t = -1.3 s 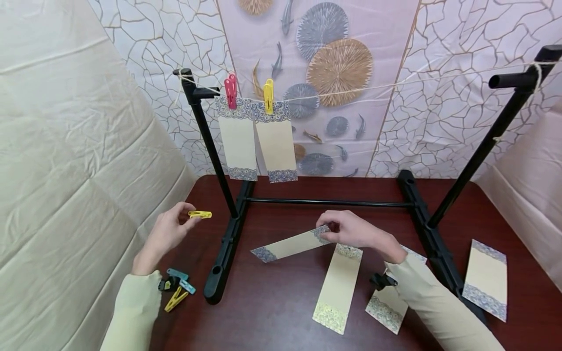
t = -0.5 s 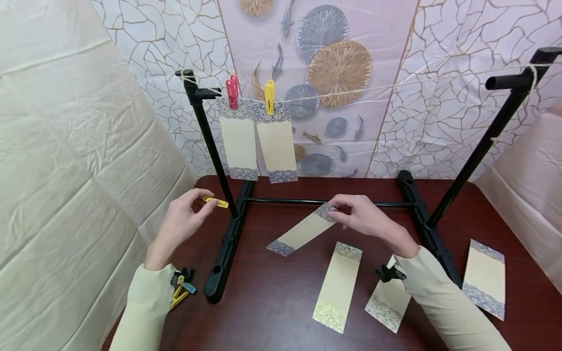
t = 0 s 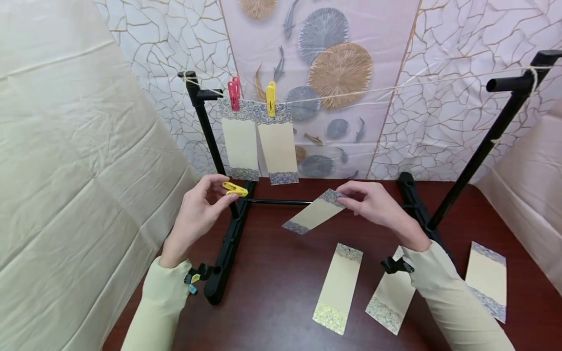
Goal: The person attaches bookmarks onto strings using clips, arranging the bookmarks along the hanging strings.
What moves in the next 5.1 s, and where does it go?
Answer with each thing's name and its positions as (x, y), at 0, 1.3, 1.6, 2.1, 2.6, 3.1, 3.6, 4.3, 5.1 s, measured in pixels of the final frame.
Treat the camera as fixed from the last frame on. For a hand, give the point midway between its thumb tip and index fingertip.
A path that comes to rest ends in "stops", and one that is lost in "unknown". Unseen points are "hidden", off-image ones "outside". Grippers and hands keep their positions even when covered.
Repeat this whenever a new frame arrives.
yellow clothespin: (235, 189) (288, 133) (299, 114) (315, 93) (311, 86) (310, 87) (308, 92) (309, 102) (308, 102)
cream bookmark with patterned ends: (314, 213) (319, 182) (324, 175) (322, 163) (318, 155) (316, 152) (315, 148) (312, 145) (309, 149)
left hand: (239, 189) (292, 131) (306, 114) (319, 92) (317, 82) (317, 79) (316, 86) (319, 95) (309, 93)
right hand: (341, 198) (340, 166) (342, 159) (334, 140) (326, 129) (322, 124) (322, 120) (322, 114) (332, 131)

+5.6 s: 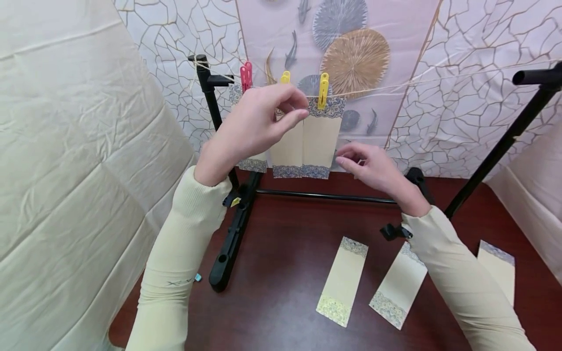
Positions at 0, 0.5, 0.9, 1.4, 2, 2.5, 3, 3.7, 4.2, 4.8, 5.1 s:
light blue clothespin: hidden hidden hidden hidden (186, 263) (186, 263) (186, 263) (194, 255) (195, 251) (194, 242) (192, 230)
light blue clothespin: (198, 278) (198, 278) (198, 278) (198, 278) (198, 278) (198, 278) (198, 278) (198, 265) (196, 261) stops
left hand: (311, 114) (286, 147) (264, 162) (242, 184) (218, 206) (205, 228) (196, 251) (197, 255) (197, 250) (199, 237) (196, 224)
right hand: (341, 159) (341, 184) (345, 195) (348, 214) (350, 228) (351, 233) (358, 246) (360, 247) (358, 246) (362, 244) (362, 240)

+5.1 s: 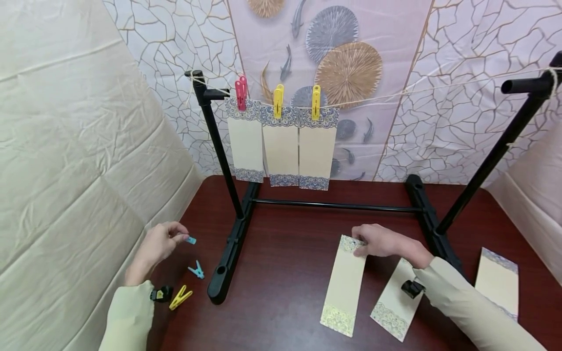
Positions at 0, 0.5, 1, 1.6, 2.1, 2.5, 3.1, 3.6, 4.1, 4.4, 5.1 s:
cream bookmark with patterned ends: (344, 286) (343, 271) (343, 256) (349, 234) (352, 216) (360, 201) (361, 185) (362, 175) (358, 162) (357, 156) (357, 146)
light blue clothespin: (190, 240) (191, 217) (198, 196) (210, 188) (237, 177) (253, 162) (282, 138) (310, 111) (326, 101) (334, 91) (350, 90)
left hand: (194, 234) (195, 215) (201, 198) (214, 182) (241, 170) (258, 158) (287, 134) (317, 105) (334, 92) (345, 81) (361, 77)
right hand: (361, 248) (363, 236) (363, 226) (365, 215) (373, 200) (376, 184) (376, 164) (376, 153) (372, 141) (371, 134) (374, 122)

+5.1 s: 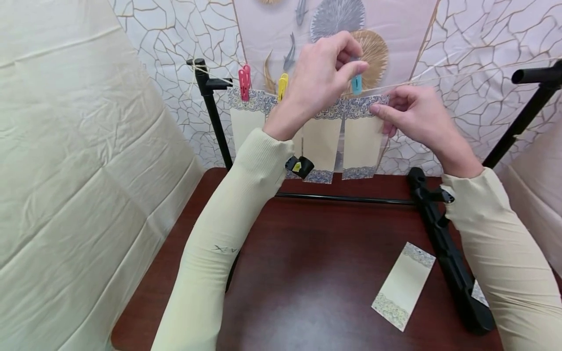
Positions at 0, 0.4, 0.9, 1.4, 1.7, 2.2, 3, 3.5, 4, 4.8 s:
light blue clothespin: (357, 80) (361, 78) (367, 92) stops
left hand: (368, 67) (373, 65) (381, 76) (381, 74) (374, 74) (363, 101) (316, 155) (282, 182) (255, 202) (222, 228)
right hand: (380, 113) (382, 112) (381, 108) (384, 114) (386, 127) (395, 150) (392, 191) (395, 210) (397, 225) (410, 249)

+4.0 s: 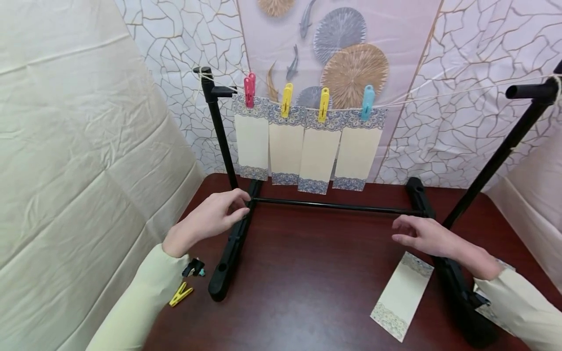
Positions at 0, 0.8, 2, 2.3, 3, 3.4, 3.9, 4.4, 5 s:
cream bookmark with patterned ends: (402, 296) (402, 296) (401, 296) (399, 297) (394, 293) (392, 282) (393, 268) (394, 255) (399, 234)
light blue clothespin: (202, 272) (202, 272) (202, 271) (201, 267) (203, 245) (202, 231) (209, 220) (218, 214) (244, 206)
left hand: (256, 207) (222, 232) (214, 262) (213, 259) (211, 248) (213, 232) (219, 215) (229, 209) (254, 201)
right hand: (396, 233) (409, 257) (413, 260) (411, 261) (410, 261) (409, 250) (406, 234) (406, 229) (414, 219)

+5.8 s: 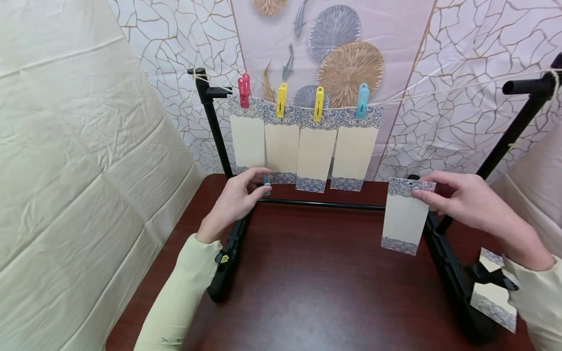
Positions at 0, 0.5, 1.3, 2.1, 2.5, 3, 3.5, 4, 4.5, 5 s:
cream bookmark with patterned ends: (406, 215) (407, 202) (405, 176) (407, 164) (402, 155) (400, 147) stops
light blue clothespin: (267, 182) (279, 168) (303, 124) (344, 76) (369, 67) (400, 73) (413, 84) (414, 91) (409, 97) (406, 103)
left hand: (277, 180) (289, 167) (312, 120) (353, 69) (378, 60) (411, 66) (425, 73) (423, 78) (420, 88) (415, 89)
right hand: (418, 193) (420, 181) (423, 156) (420, 135) (416, 128) (419, 122) (419, 120) (417, 119) (420, 120) (420, 124)

